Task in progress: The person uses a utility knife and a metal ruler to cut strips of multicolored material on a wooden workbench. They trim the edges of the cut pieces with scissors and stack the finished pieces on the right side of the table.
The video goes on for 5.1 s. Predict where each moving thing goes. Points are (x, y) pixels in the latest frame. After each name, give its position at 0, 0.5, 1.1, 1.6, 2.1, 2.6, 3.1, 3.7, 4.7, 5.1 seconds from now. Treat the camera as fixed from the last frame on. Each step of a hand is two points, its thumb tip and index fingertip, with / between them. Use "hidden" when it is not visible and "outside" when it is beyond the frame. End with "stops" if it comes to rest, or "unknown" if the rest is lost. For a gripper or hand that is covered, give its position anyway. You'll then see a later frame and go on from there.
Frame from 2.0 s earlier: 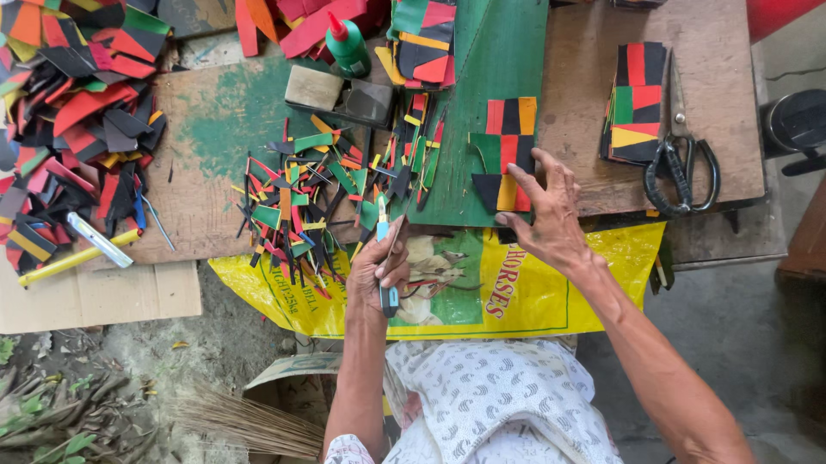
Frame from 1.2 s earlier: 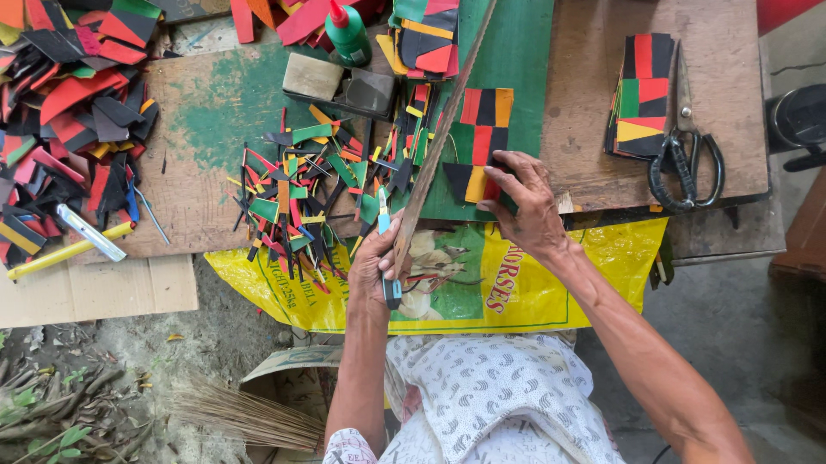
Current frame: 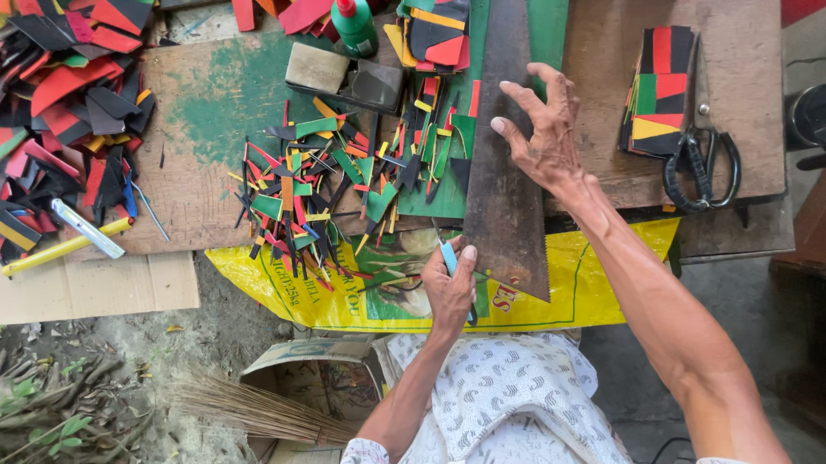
blue utility knife: (452, 264) (451, 243) stops
left hand: (470, 249)/(467, 238) (470, 231)/(471, 232) stops
right hand: (492, 123)/(505, 88) (496, 122)/(499, 95) (489, 127)/(496, 98) (488, 126)/(496, 101) (495, 129)/(495, 102) (494, 131)/(495, 103) (493, 131)/(494, 102) (493, 130)/(495, 104) (481, 191)/(492, 100) (482, 190)/(495, 97)

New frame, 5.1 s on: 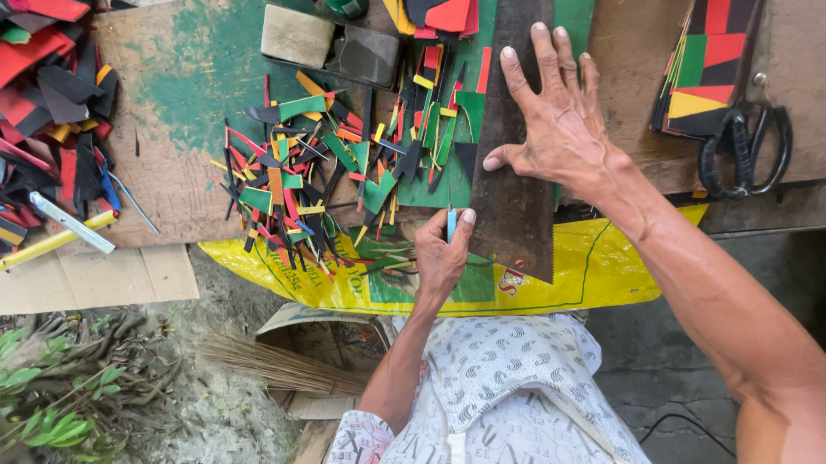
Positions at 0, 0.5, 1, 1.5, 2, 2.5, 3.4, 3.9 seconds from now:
blue utility knife: (452, 227) (441, 173) (478, 81) (477, 84) (478, 100) (475, 141) (368, 153) (352, 126)
rusty saw blade straightedge: (515, 131) (531, 93) stops
left hand: (469, 212)/(474, 219) (445, 179)/(449, 161) (479, 83)/(477, 81) (481, 95)/(481, 94) (483, 118)/(480, 112) (481, 164)/(479, 154) (367, 133)/(383, 139) (352, 98)/(370, 124)
right hand: (487, 169)/(507, 52) (493, 171)/(498, 67) (497, 166)/(497, 66) (498, 167)/(493, 65) (514, 169)/(494, 65) (496, 169)/(496, 64) (500, 167)/(511, 50) (498, 173)/(508, 56)

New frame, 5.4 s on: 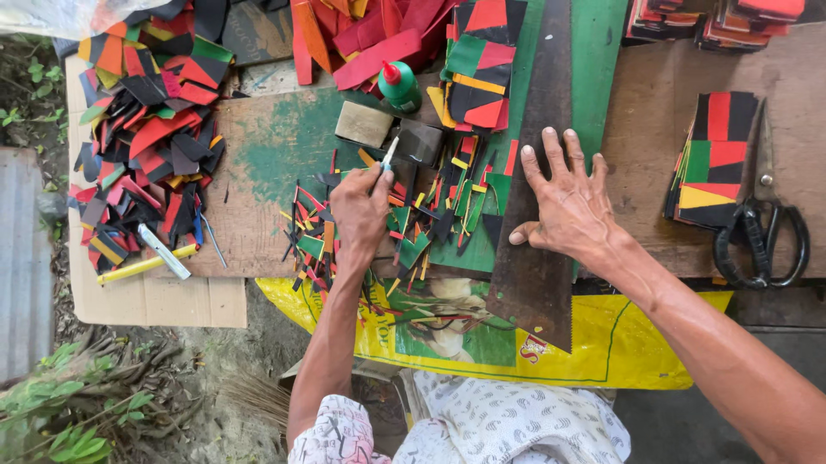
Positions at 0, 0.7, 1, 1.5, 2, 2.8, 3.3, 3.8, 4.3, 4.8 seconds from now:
blue utility knife: (386, 165) (390, 159) (412, 171) (412, 175) (396, 185) (491, 187) (508, 163) (510, 166) (504, 183) (499, 227)
left hand: (391, 175)/(383, 169) (397, 178)/(392, 170) (407, 182)/(401, 170) (409, 184)/(402, 175) (398, 170)/(407, 192) (491, 193)/(498, 186) (512, 164)/(513, 166) (513, 170)/(514, 172) (508, 193)/(505, 199) (500, 233)/(499, 238)
right hand: (513, 244)/(528, 152) (510, 244)/(523, 151) (508, 244)/(523, 151) (510, 242)/(526, 149) (511, 242)/(526, 148) (513, 237)/(524, 148) (516, 236)/(522, 149) (520, 238)/(521, 150) (530, 233)/(519, 150) (517, 237)/(521, 148)

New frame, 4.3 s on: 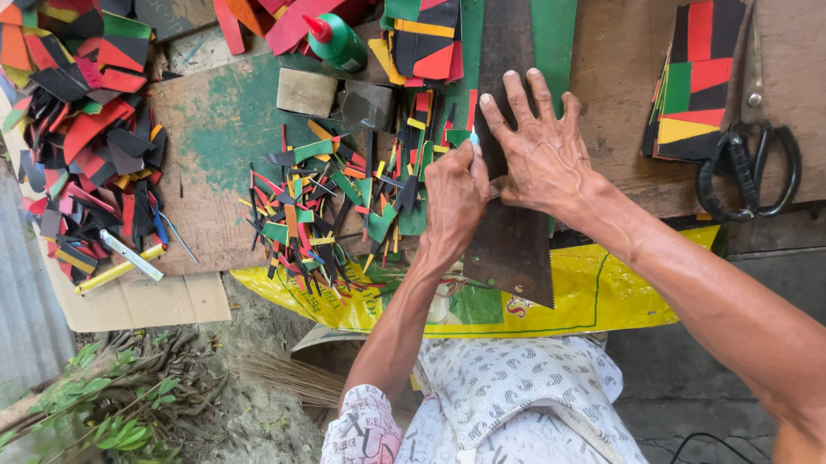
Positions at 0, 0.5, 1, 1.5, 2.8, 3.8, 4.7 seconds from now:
blue utility knife: (474, 139) (472, 189) (470, 210) (454, 239) (475, 129) (471, 182) (472, 118)
left hand: (479, 151)/(477, 157) (475, 196)/(474, 202) (472, 224)/(472, 221) (455, 245)/(454, 232) (477, 133)/(477, 140) (472, 196)/(474, 193) (475, 120)/(478, 118)
right hand: (509, 190)/(487, 99) (495, 196)/(488, 96) (488, 201)/(492, 91) (490, 200)/(490, 94) (494, 194)/(486, 99) (492, 198)/(487, 94) (494, 191)/(488, 95)

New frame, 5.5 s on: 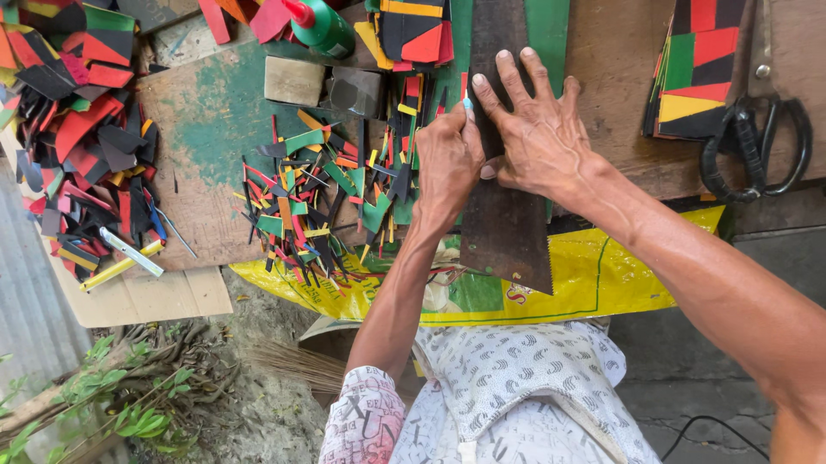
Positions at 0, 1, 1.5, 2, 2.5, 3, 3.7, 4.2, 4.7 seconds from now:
blue utility knife: (467, 104) (468, 112) (465, 166) (460, 113) (465, 103) (466, 112) (454, 129) (465, 104) (467, 109)
left hand: (471, 112)/(474, 113) (472, 119)/(471, 126) (467, 179)/(468, 178) (460, 118)/(462, 115) (466, 111)/(469, 116) (469, 129)/(468, 133) (456, 139)/(459, 133) (468, 107)/(469, 113) (466, 125)/(471, 123)

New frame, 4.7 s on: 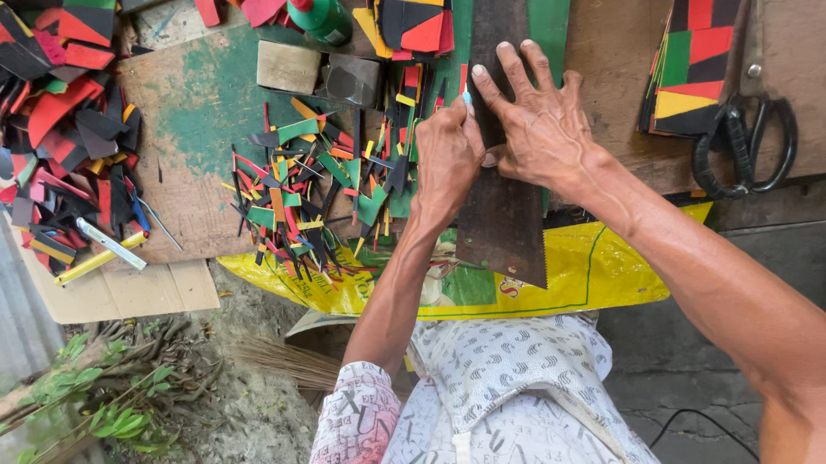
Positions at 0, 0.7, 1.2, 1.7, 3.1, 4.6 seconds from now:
blue utility knife: (467, 98) (461, 138) (463, 92) (467, 100) (462, 91) (463, 138)
left hand: (466, 114)/(470, 113) (462, 155)/(463, 158) (465, 99)/(466, 98) (469, 112)/(470, 114) (464, 100)/(466, 94) (465, 153)/(465, 153)

